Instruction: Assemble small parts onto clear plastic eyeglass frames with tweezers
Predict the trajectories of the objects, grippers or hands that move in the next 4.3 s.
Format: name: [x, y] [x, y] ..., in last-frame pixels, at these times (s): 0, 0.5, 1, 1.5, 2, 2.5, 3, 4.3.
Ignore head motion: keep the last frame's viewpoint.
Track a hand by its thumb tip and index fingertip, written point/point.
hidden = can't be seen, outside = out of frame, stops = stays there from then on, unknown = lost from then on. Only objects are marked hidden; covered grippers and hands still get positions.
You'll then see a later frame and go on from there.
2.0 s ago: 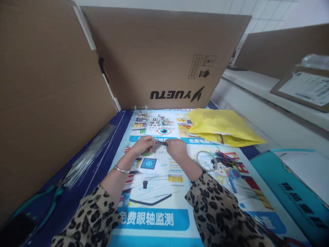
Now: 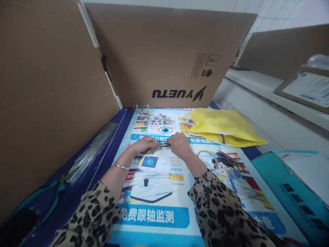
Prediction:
dark metal tweezers: [165, 145] [164, 146] [163, 145] [163, 145] [165, 143] [164, 143] [164, 143] [179, 132]
left hand: [158, 146]/[156, 148] [159, 145]/[156, 147] [159, 145]/[156, 147] [158, 146]/[156, 146] [158, 143]/[156, 144] [156, 141]/[156, 142] [158, 142]/[158, 143] [154, 137]/[153, 138]
right hand: [171, 144]/[169, 143] [169, 145]/[168, 144] [169, 146]/[167, 145] [169, 145]/[167, 144] [170, 144]/[167, 143] [171, 144]/[170, 143] [171, 144]/[170, 143] [174, 133]/[173, 133]

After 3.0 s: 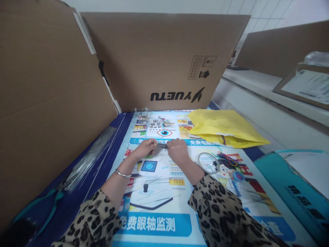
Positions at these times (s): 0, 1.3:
dark metal tweezers: [163, 146] [178, 134]
left hand: [157, 145]/[157, 146] [153, 140]/[152, 142]
right hand: [170, 146]/[169, 146] [173, 136]/[172, 136]

